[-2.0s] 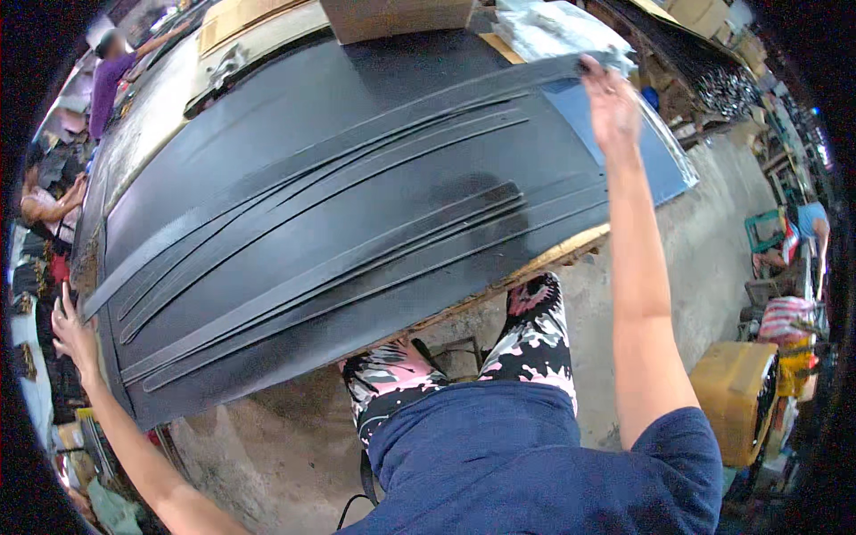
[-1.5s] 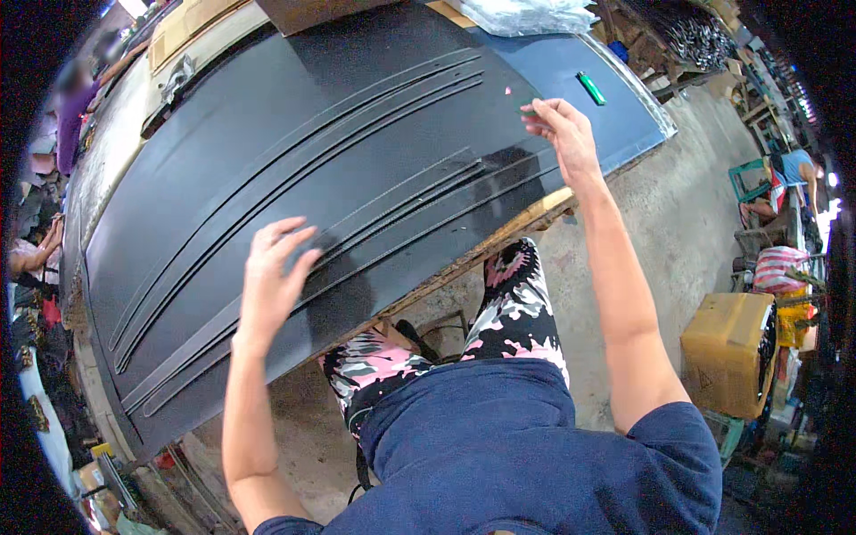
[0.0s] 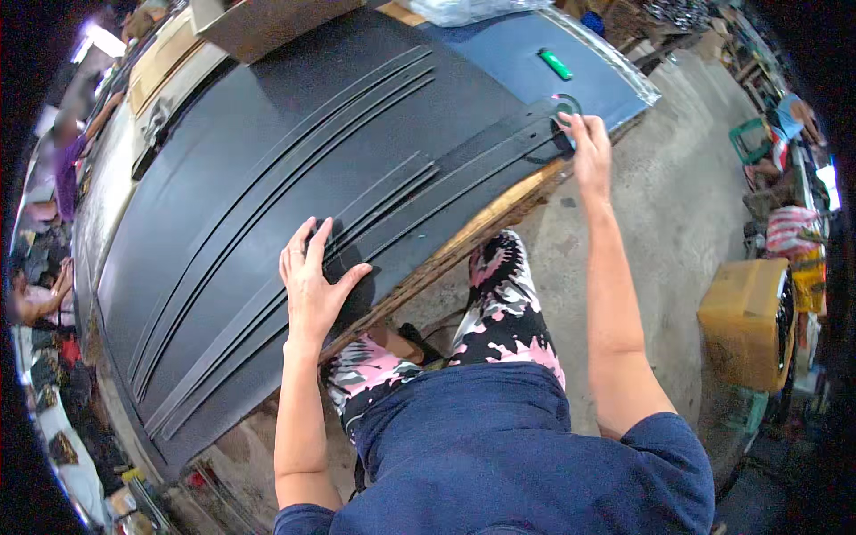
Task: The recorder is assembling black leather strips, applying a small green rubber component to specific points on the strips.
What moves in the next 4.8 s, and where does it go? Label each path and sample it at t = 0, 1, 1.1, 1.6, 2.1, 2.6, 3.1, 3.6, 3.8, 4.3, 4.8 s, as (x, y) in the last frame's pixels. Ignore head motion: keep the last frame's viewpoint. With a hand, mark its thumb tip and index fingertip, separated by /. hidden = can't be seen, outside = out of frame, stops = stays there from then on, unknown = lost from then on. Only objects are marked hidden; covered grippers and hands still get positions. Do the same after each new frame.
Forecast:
green spiral coil: (566, 110) (452, 142) (449, 149) (475, 142) (476, 145) (460, 153) (445, 163) stops
left hand: (359, 268)/(332, 221) (422, 175)/(407, 158) (424, 181)/(409, 160) (427, 178)/(425, 156) (439, 171)/(434, 165) (426, 170)/(423, 164) stops
right hand: (575, 115)/(568, 122) (462, 138)/(466, 146) (459, 144)/(466, 150) (489, 138)/(486, 146) (490, 139)/(486, 147) (474, 151)/(480, 158) (460, 163)/(469, 167) stops

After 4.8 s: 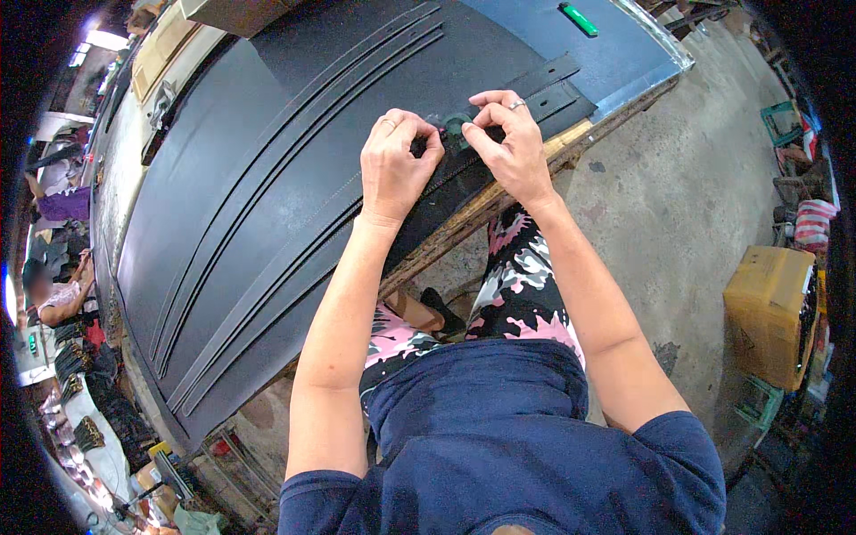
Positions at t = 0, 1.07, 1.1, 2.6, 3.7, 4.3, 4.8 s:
green spiral coil: (456, 127) (467, 86) (467, 86) (444, 114) (440, 116) (443, 113) (454, 106)
left hand: (434, 135)/(429, 132) (436, 114)/(427, 106) (437, 114)/(427, 108) (423, 122)/(417, 117) (422, 121)/(417, 115) (422, 121)/(415, 116) (422, 136)/(408, 118)
right hand: (470, 129)/(482, 132) (478, 88)/(483, 97) (478, 87)/(484, 97) (455, 111)/(467, 115) (454, 109)/(467, 112) (455, 109)/(467, 112) (463, 103)/(473, 109)

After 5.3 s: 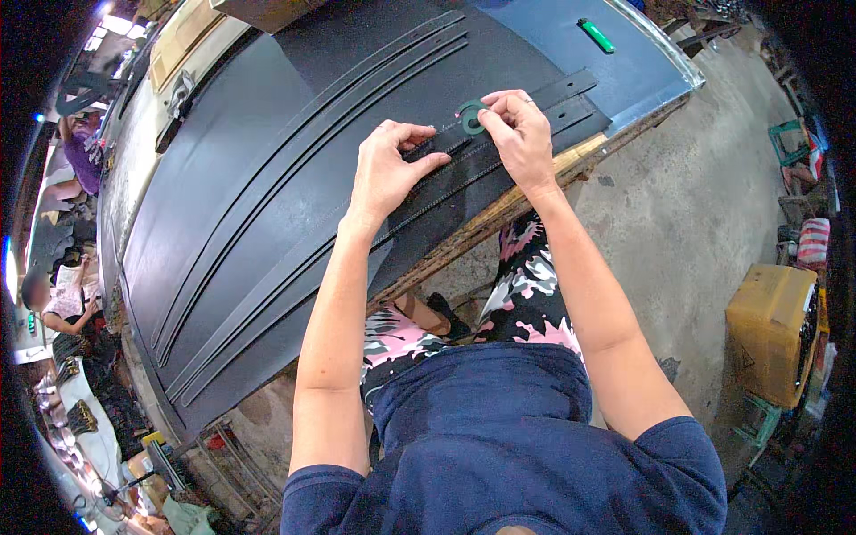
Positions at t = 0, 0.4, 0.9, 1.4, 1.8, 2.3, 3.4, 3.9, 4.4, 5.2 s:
green spiral coil: (472, 116) (467, 124) (481, 86) (460, 81) (465, 74) (445, 78) (450, 94) (450, 95) (457, 86) (463, 108)
black leather strip: (293, 250) (293, 252) (287, 260) (278, 235) (334, 198) (310, 196) (282, 226) (284, 228) stops
left hand: (445, 158)/(433, 130) (444, 159)/(433, 132) (412, 120)/(408, 115) (419, 107)/(417, 94) (411, 109)/(432, 100) (411, 105)/(412, 101) (430, 101)/(425, 98) (430, 103)/(425, 99) (425, 102)/(419, 100) (446, 115)/(443, 108)
right hand: (483, 114)/(491, 121) (479, 118)/(488, 122) (492, 85)/(494, 92) (472, 77)/(478, 83) (479, 75)/(483, 86) (457, 73)/(464, 81) (458, 89)/(467, 92) (459, 88)/(469, 89) (466, 80)/(473, 83) (475, 103)/(484, 105)

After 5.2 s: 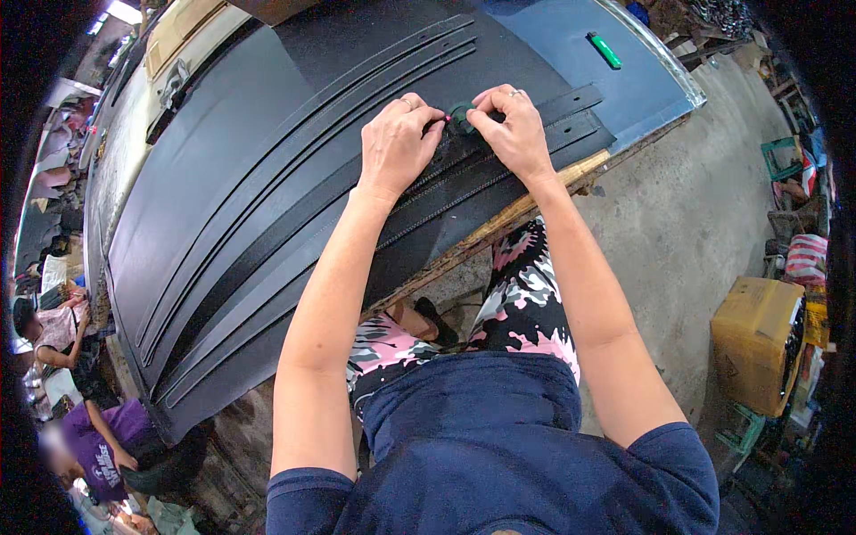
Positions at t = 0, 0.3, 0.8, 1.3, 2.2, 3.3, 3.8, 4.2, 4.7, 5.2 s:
green spiral coil: (460, 118) (463, 116) (458, 121) (490, 127) (486, 120) (512, 106) (479, 126) stops
left hand: (444, 124)/(441, 116) (439, 125)/(435, 125) (439, 124)/(434, 122) (442, 137)/(441, 123) (455, 137)/(453, 127) (454, 136)/(455, 129) (450, 137)/(446, 133) stops
right hand: (473, 113)/(482, 115) (475, 112)/(484, 114) (472, 115)/(481, 116) (501, 120)/(509, 126) (502, 119)/(509, 125) (528, 103)/(525, 112) (491, 124)/(501, 127) stops

